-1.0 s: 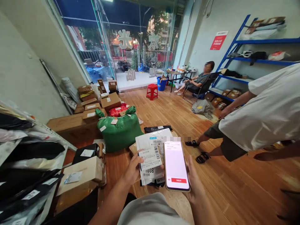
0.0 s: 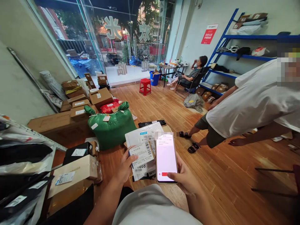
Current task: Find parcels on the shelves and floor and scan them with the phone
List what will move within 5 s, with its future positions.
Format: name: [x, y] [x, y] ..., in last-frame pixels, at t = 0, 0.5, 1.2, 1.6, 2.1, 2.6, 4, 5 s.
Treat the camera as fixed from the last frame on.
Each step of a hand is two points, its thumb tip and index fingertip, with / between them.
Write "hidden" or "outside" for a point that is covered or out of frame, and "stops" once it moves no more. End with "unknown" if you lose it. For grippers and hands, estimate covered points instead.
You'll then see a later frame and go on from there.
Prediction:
bunch of white mailers and small cardboard box: [142, 152] [142, 152] [139, 147] stops
left hand: [137, 154]/[137, 148] [140, 154]/[138, 147] [142, 159]/[135, 149] [141, 160]/[135, 149] [141, 160]/[134, 149] [140, 161]/[133, 149] [139, 155]/[133, 148] [139, 155]/[134, 149]
right hand: [168, 175]/[167, 146] [168, 174]/[168, 147] [170, 179]/[168, 148] [170, 180]/[169, 149] [171, 181]/[169, 150] [169, 177]/[168, 148] [174, 144]/[166, 150] [174, 150]/[171, 148]

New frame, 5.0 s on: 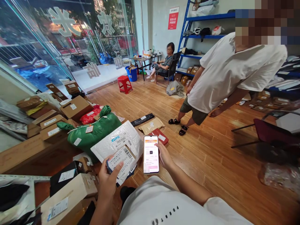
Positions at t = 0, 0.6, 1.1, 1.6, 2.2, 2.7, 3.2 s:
smartphone: [151, 154] [151, 156] hidden hidden [153, 157] [159, 159] [158, 154]
bunch of white mailers and small cardboard box: [120, 154] [120, 155] [121, 158] [121, 158] [120, 157] [122, 160] [119, 161]
left hand: [120, 161]/[114, 156] [121, 164]/[114, 157] [121, 165]/[115, 158] [120, 165]/[114, 159] [118, 163]/[113, 158] [120, 166]/[114, 161] [112, 168]/[109, 161]

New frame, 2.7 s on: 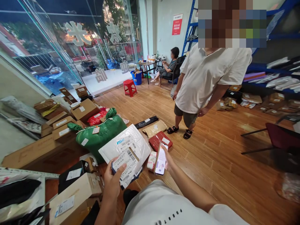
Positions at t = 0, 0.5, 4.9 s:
smartphone: [161, 159] [160, 153] [166, 175]
left hand: [124, 162]/[119, 158] [116, 164]/[114, 158] [122, 177]/[120, 155]
right hand: [162, 145]/[157, 151] [167, 144]/[156, 144] [149, 157]/[154, 170]

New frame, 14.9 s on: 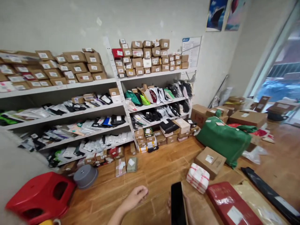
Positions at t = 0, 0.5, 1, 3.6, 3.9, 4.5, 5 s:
smartphone: hidden [149, 200] [83, 210] [96, 202] [99, 203] [96, 211] [98, 212]
left hand: [148, 191]/[150, 197] [136, 190]/[145, 220] [76, 202]/[93, 197] [83, 198]/[103, 184] [83, 201]/[107, 186] [85, 214]/[108, 192] outside/[109, 192]

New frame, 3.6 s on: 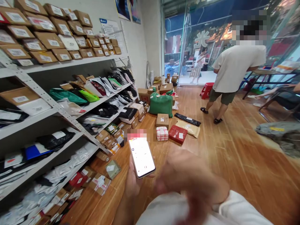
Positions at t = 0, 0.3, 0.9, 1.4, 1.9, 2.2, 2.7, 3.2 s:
smartphone: [142, 156] [144, 155] [148, 156] [148, 157] [150, 159] [152, 161] [154, 162] [151, 162]
left hand: [132, 161]/[134, 149] [133, 162]/[136, 150] [142, 165]/[140, 151] [147, 174]/[141, 152] [147, 165]/[141, 153] [152, 179]/[143, 154] [151, 181]/[144, 157] [148, 179]/[142, 155]
right hand: [162, 211]/[152, 177] [147, 166]/[143, 144] [153, 156]/[150, 144] [151, 171]/[149, 148] [152, 169]/[150, 151] [155, 161]/[152, 153] [164, 154]/[159, 146] [163, 172]/[157, 155]

